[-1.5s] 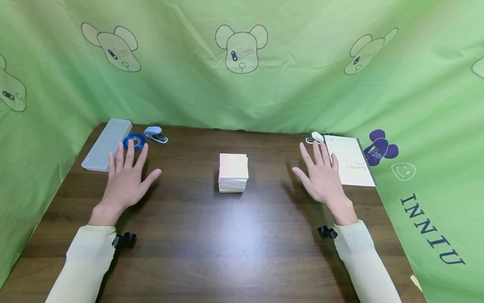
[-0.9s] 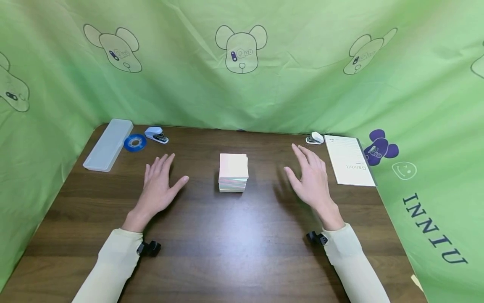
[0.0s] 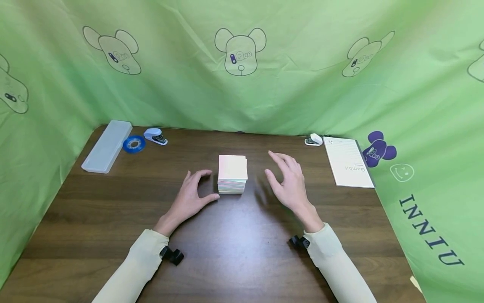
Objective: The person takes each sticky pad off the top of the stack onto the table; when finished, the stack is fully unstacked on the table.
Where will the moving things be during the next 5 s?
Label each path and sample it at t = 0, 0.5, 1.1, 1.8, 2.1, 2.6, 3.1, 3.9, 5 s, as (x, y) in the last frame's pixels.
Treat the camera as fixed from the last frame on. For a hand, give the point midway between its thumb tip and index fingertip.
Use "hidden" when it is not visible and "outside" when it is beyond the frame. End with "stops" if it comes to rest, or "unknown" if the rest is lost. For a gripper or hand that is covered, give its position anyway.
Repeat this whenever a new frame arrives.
right hand: (272, 161) (258, 159) (249, 159) (242, 168) stops

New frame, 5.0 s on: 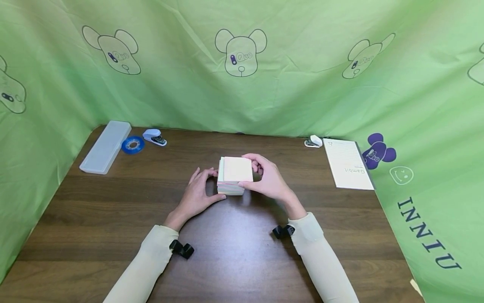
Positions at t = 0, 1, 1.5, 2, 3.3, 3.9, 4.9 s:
pink sticky pad: (238, 170) (258, 157) (262, 156) (265, 159) (262, 157) (262, 152) (261, 149)
right hand: (244, 172) (264, 159) (269, 159) (271, 162) (270, 157) (269, 157) (269, 152)

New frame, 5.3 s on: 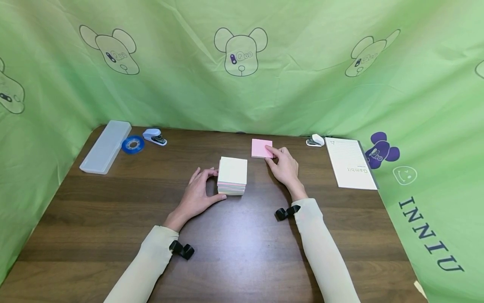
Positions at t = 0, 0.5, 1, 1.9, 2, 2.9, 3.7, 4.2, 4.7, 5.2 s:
right hand: (270, 152) (270, 152) (271, 153) (273, 151) (272, 150) (262, 152) (254, 158) (245, 165) (238, 170) (237, 172)

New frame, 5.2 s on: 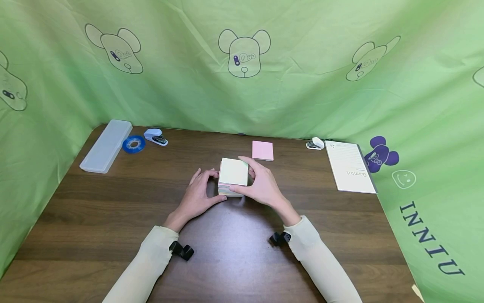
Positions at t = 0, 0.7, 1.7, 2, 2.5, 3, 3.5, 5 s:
light green sticky pad: (234, 172) (235, 173) (239, 170) (245, 165) (258, 158) (270, 155) (279, 154) (286, 162)
right hand: (238, 172) (237, 175) (241, 173) (248, 168) (261, 160) (273, 157) (284, 156) (292, 161)

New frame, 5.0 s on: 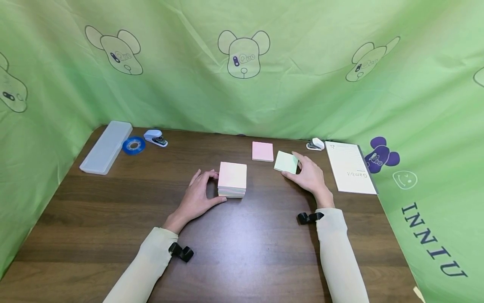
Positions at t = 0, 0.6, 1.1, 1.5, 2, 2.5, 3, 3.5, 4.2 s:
right hand: (292, 162) (293, 162) (291, 159) (290, 158) (292, 158) (293, 157) (292, 153) (285, 152) (270, 156)

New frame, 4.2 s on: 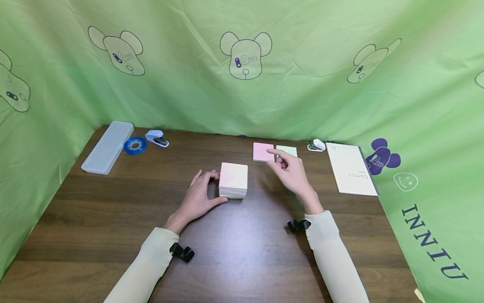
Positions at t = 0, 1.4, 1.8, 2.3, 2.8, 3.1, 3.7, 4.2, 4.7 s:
pale pink sticky pad: (234, 176) (234, 176) (234, 176) (234, 176) (235, 176) (237, 175) (255, 169) (270, 169) (289, 172)
right hand: (271, 157) (242, 175) (239, 177) (240, 178) (240, 179) (241, 178) (259, 172) (277, 172) (295, 174)

